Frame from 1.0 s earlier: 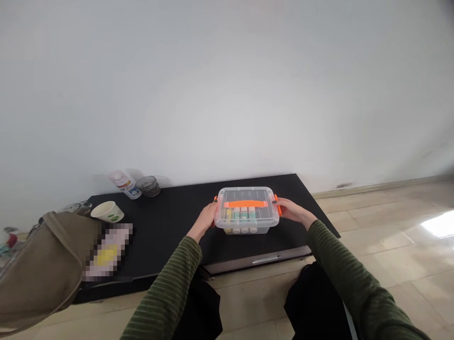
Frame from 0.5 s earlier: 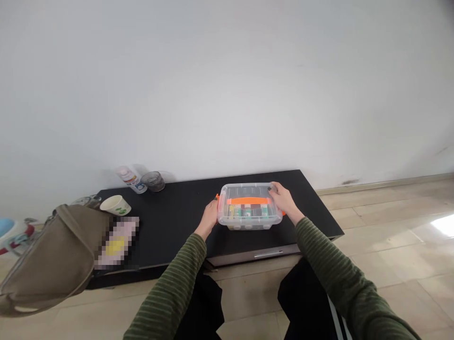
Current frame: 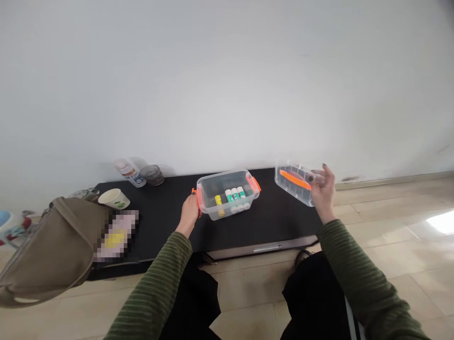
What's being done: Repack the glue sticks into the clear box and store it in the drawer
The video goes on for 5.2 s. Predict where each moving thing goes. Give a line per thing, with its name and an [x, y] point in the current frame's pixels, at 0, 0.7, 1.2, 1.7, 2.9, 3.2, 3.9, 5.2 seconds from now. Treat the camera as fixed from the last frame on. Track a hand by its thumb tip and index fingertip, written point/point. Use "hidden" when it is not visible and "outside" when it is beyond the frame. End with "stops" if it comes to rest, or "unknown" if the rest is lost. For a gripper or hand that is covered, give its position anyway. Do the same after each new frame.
clear plastic box with orange latches: [226, 195] [229, 193] [247, 203] [239, 202] [218, 194] stops
clear lid with orange handle: [296, 181] [300, 190] stops
green and white glue stick: [236, 197] [235, 195] hidden hidden [255, 218] [265, 212] [282, 201] [269, 206]
green and white glue stick: [243, 195] [241, 194] hidden hidden [259, 220] [269, 215] [286, 200] [276, 205]
white glue cap: [228, 193] [227, 190] hidden hidden [238, 191] [238, 191] [238, 191] hidden
left hand: [199, 193]/[200, 203] [205, 191]/[203, 199] [235, 208]/[230, 210] [240, 213]/[233, 212] [254, 218]/[250, 213] [264, 212]/[259, 211] [267, 216]/[264, 213] [249, 228]/[250, 220]
right hand: [313, 179]/[323, 166] [290, 201]/[281, 195] unknown

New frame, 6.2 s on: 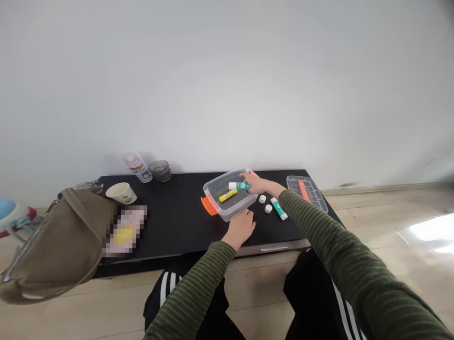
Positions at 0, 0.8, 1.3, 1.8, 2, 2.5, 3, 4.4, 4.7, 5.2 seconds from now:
yellow glue stick: [228, 195] [234, 180] [274, 235] [299, 200] [293, 196] [285, 203] [285, 203] [285, 203] [285, 203] [282, 206]
green and white glue stick: hidden [236, 175] [270, 224] [301, 198] [295, 196] [287, 198] [289, 201] [304, 190] stops
yellow glue cap: [222, 198] [229, 175] hidden hidden hidden [253, 209] [252, 205] [265, 200] [265, 200] [258, 202]
white glue cap: hidden [232, 172] [244, 188] [255, 202] [258, 207] [262, 205] stops
left hand: [254, 222]/[253, 217] [249, 210]/[247, 201] [267, 215]/[264, 220] [260, 206]/[252, 207] [261, 210]/[256, 208] [258, 213]/[259, 203] [254, 211]/[255, 199] [257, 209]/[252, 238] [248, 188]/[254, 212] [257, 204]/[259, 200]

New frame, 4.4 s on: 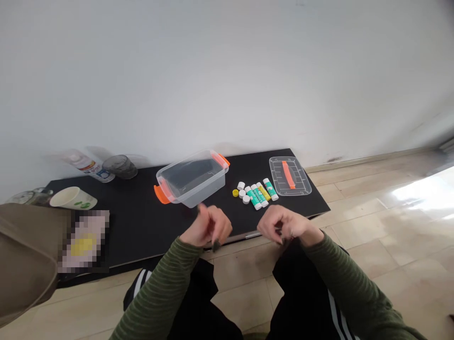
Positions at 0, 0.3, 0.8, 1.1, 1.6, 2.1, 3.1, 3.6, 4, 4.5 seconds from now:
yellow glue stick: [263, 192] [263, 192] [264, 191] [261, 189] [256, 183] [248, 191] [246, 191] [244, 197] [242, 200] [227, 204]
yellow glue cap: [236, 193] [236, 193] [236, 191] [236, 191] [233, 187] [233, 190] [234, 189] [234, 190] [234, 190] [226, 194]
left hand: [216, 208]/[218, 239] [217, 179]/[226, 205] [236, 193]/[238, 188] [234, 195]/[237, 192] [232, 193]/[235, 186] [232, 195]/[239, 186] [239, 191]/[237, 185] [239, 192]/[238, 185] [238, 190]/[238, 183] [229, 194]/[231, 189]
right hand: [276, 230]/[277, 244] [267, 172]/[269, 201] [266, 190]/[267, 191] [263, 191]/[266, 192] [258, 188]/[259, 187] [250, 196]/[247, 190] [250, 197]/[244, 190] [243, 199]/[241, 197] [240, 200]/[238, 199] [265, 187]/[261, 185]

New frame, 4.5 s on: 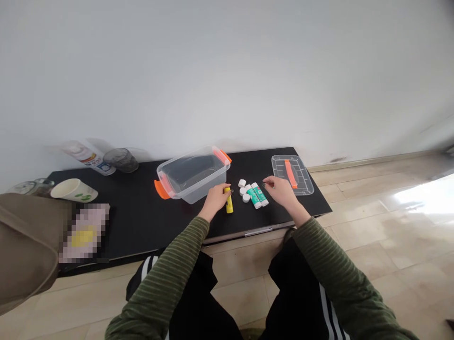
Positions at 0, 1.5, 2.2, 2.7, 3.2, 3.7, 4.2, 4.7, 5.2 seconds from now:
green and white glue stick: [260, 195] [262, 184] [247, 194] [252, 193] [253, 189] [264, 187] stops
white glue cap: [246, 197] [246, 197] [246, 197] [246, 197] [246, 197] [246, 197] [246, 193] [242, 194] [234, 185]
white glue cap: [243, 191] [237, 183] [235, 185] [236, 185] [240, 181] [257, 182] stops
left hand: [231, 192]/[232, 186] [238, 185]/[234, 183] [235, 185]/[234, 181] [238, 186]/[237, 182] [243, 183]/[242, 179] [242, 193]/[245, 189] [241, 196]/[243, 193] [239, 197]/[241, 193] [235, 184]/[234, 184]
right hand: [267, 186]/[262, 183] [263, 190]/[265, 189] [252, 200]/[248, 191] [251, 201]/[246, 193] [250, 198]/[249, 193] [265, 192]/[267, 191] [264, 194]/[265, 193] [252, 200]/[256, 196] [251, 198]/[253, 195]

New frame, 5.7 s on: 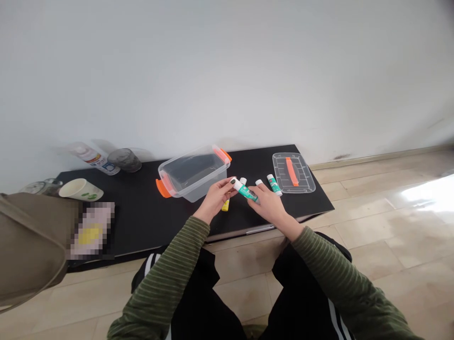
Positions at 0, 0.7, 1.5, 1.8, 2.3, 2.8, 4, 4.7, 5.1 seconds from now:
yellow glue stick: [226, 205] [226, 205] [226, 205] [226, 205] [226, 205] [226, 205] hidden [232, 193] [248, 197]
green and white glue stick: [275, 185] [275, 185] [275, 185] [273, 178] [272, 182] [252, 184] [251, 195] [243, 182] [248, 177]
green and white glue stick: [247, 193] [247, 196] [253, 190] [255, 197] stops
yellow glue cap: hidden hidden hidden hidden hidden hidden hidden [232, 188] [246, 188]
white glue cap: [243, 180] [243, 180] [244, 185] [243, 187] [236, 184] [233, 183] hidden [240, 174] [247, 167]
white glue cap: [236, 183] [243, 189] [251, 186] stops
left hand: [235, 182]/[236, 179] [245, 188]/[245, 184] [243, 189]/[244, 186] [242, 190]/[244, 185] [237, 189]/[238, 183] [234, 188]/[237, 181] [240, 194]/[247, 191] [238, 201]/[233, 195] [223, 186]/[224, 179]
right hand: [250, 199]/[247, 190] [249, 203]/[250, 202] [251, 198]/[255, 193] [269, 182]/[271, 181] [270, 186]/[273, 184] [253, 191]/[252, 185] [251, 200]/[247, 196] [250, 185]/[249, 184] [253, 179]/[253, 178]

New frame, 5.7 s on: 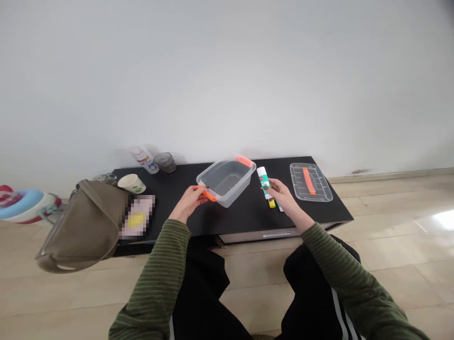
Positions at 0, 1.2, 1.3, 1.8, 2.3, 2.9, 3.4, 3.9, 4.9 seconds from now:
clear plastic box with orange latches: [226, 181] [231, 202] stops
green and white glue stick: [265, 182] hidden hidden [226, 224] stops
green and white glue stick: [276, 199] [276, 199] [276, 199] [276, 199] [276, 199] [276, 199] [276, 199] [278, 198] [232, 199]
green and white glue stick: [284, 196] [284, 196] [284, 196] [284, 196] [285, 196] [228, 211] [229, 216] stops
white glue cap: [262, 172] hidden hidden [218, 219] [218, 217] hidden hidden hidden hidden
white glue cap: [273, 191] [273, 191] [273, 191] [273, 191] [273, 191] [273, 191] [273, 191] [274, 190] [226, 195]
white glue cap: [279, 189] [279, 189] [279, 189] [279, 189] [282, 189] [223, 208] stops
left hand: [210, 188]/[207, 189] [217, 223]/[213, 225] [217, 221]/[213, 223] [213, 218]/[213, 221] [211, 215]/[213, 216] [211, 214]/[213, 215] [211, 214]/[213, 216] [212, 213]/[214, 213] [211, 212]/[215, 212]
right hand: [265, 188]/[263, 182] [234, 227]/[232, 223] [230, 221]/[230, 219] [285, 190]/[286, 189] [285, 198]/[291, 197] [234, 213]/[238, 208] [237, 213]/[233, 211] [280, 196]/[281, 189] [240, 204]/[243, 200]

